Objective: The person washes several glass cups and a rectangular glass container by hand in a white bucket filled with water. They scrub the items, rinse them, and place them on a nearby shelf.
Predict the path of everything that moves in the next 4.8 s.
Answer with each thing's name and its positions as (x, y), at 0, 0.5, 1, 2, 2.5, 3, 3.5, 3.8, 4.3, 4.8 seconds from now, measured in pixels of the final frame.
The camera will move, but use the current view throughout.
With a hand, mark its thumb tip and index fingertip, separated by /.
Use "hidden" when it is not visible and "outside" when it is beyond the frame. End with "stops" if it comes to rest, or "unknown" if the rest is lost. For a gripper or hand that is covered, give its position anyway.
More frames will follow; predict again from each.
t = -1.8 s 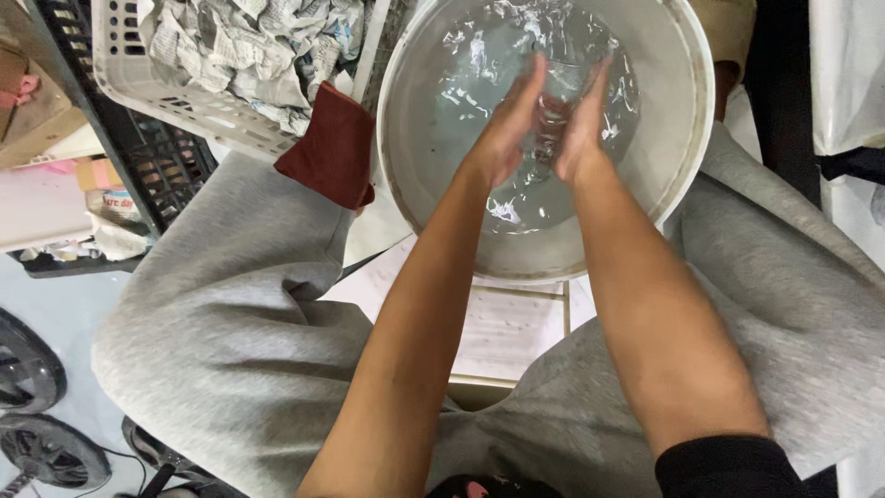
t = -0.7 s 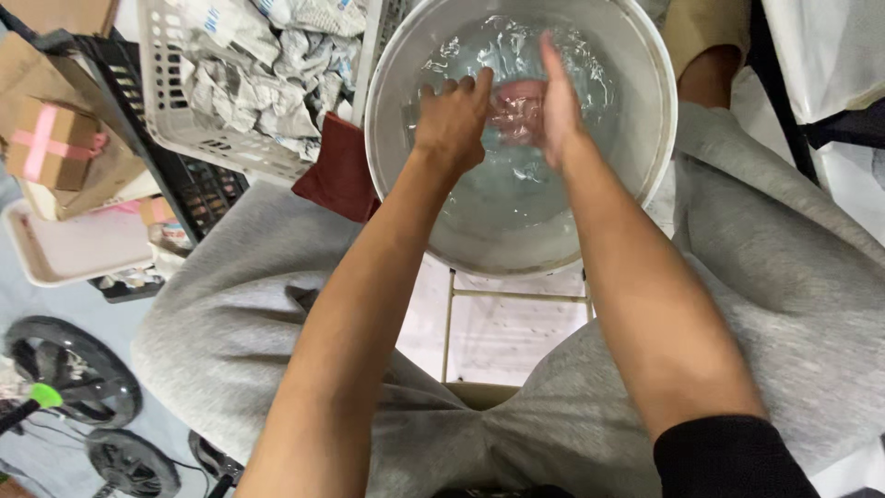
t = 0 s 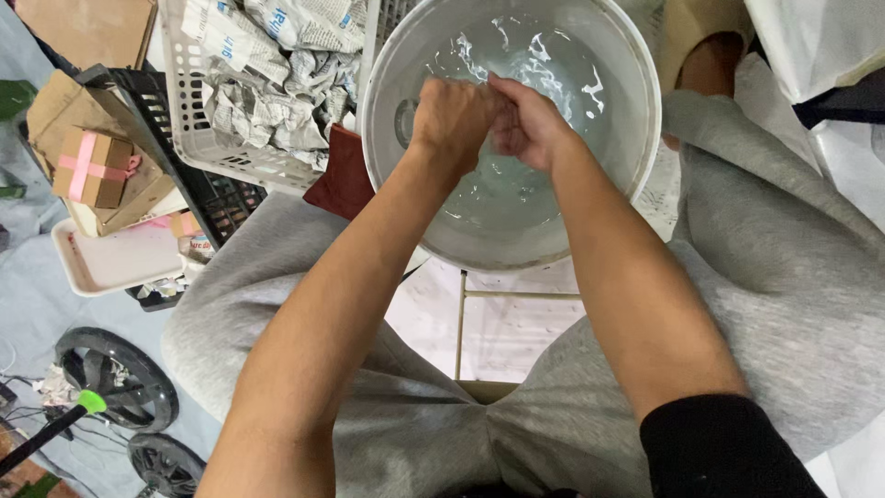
clear ribbed drinking glass: (459, 120) (462, 121) (467, 130) (450, 120) (442, 100) (443, 124) (465, 153) (488, 189) (499, 180) (492, 188)
left hand: (460, 147)/(471, 107) (458, 138)/(463, 107) (469, 167)/(467, 116) (451, 170)/(472, 94) (436, 146)/(467, 78) (462, 177)/(436, 127) (479, 166)/(491, 164) (496, 180)/(512, 178) (511, 170)/(525, 186) (513, 177)/(515, 177)
right hand: (500, 76)/(493, 102) (522, 66)/(497, 101) (529, 79)/(509, 104) (538, 66)/(499, 78) (510, 64)/(494, 77) (501, 77)/(504, 84) (564, 167)/(560, 141) (554, 170)/(563, 116) (542, 193)/(525, 137) (541, 201)/(528, 134)

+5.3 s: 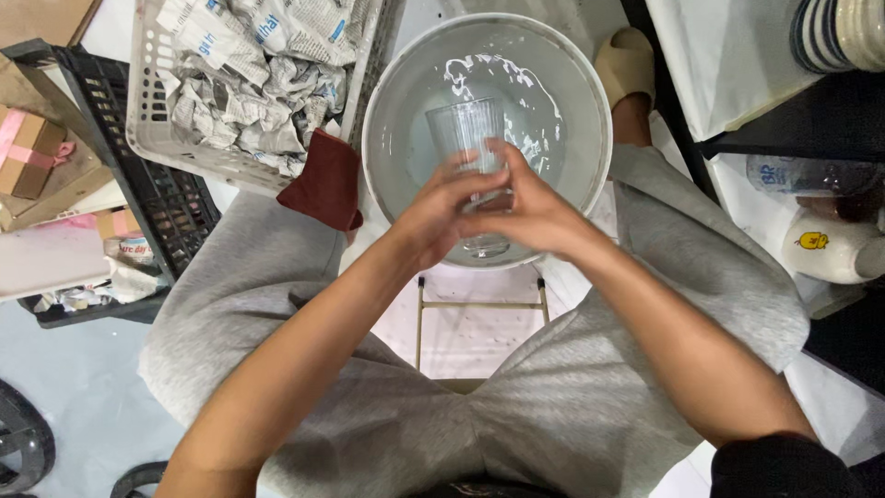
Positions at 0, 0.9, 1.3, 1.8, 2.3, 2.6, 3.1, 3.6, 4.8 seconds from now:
clear ribbed drinking glass: (473, 163) (485, 190) (508, 161) (738, 22) (769, 20) (754, 34) (759, 20) stops
left hand: (488, 177)/(472, 157) (467, 129)/(503, 152) (445, 147)/(450, 166) (476, 159)/(477, 165) (546, 192)/(548, 190) (548, 211)/(549, 201) (557, 225)/(556, 211) (472, 214)/(469, 199) (863, 435)/outside
right hand: (477, 226)/(491, 148) (495, 225)/(478, 143) (485, 192)/(510, 136) (675, 35)/(748, 7) (765, 11)/(806, 12) (735, 22)/(810, 13) (715, 49)/(748, 45) (546, 191)/(554, 197) outside

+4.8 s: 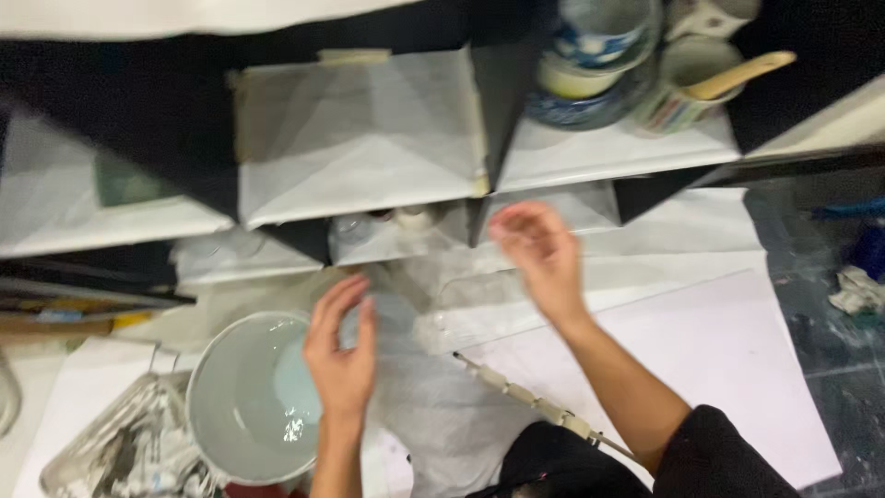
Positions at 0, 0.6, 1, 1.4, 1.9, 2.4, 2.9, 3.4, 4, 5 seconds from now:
striped ceramic cup: (687, 87) (687, 87) (687, 87) (690, 81) (695, 102) (670, 117) (561, 257) (279, 416) (280, 420) (329, 398)
cream soup spoon: (736, 76) (736, 76) (736, 76) (736, 78) (745, 98) (707, 127) (609, 278) (281, 450) (251, 436) hidden
left hand: (369, 306)/(363, 288) (608, 138)/(542, 135) (587, 115)/(587, 115) (596, 101)/(577, 100) (611, 123)/(576, 110) (620, 184)/(613, 160) (543, 319)/(514, 219) (254, 453)/(244, 416) (269, 435)/(269, 419) (310, 411)/(288, 415)
right hand: (494, 237)/(500, 218) (694, 140)/(739, 131) (661, 109)/(791, 21) (669, 101)/(744, 29) (669, 117)/(743, 56) (647, 133)/(696, 128) (548, 295)/(589, 269) (276, 488)/(282, 452) (251, 438)/(237, 445) (306, 400)/(317, 395)

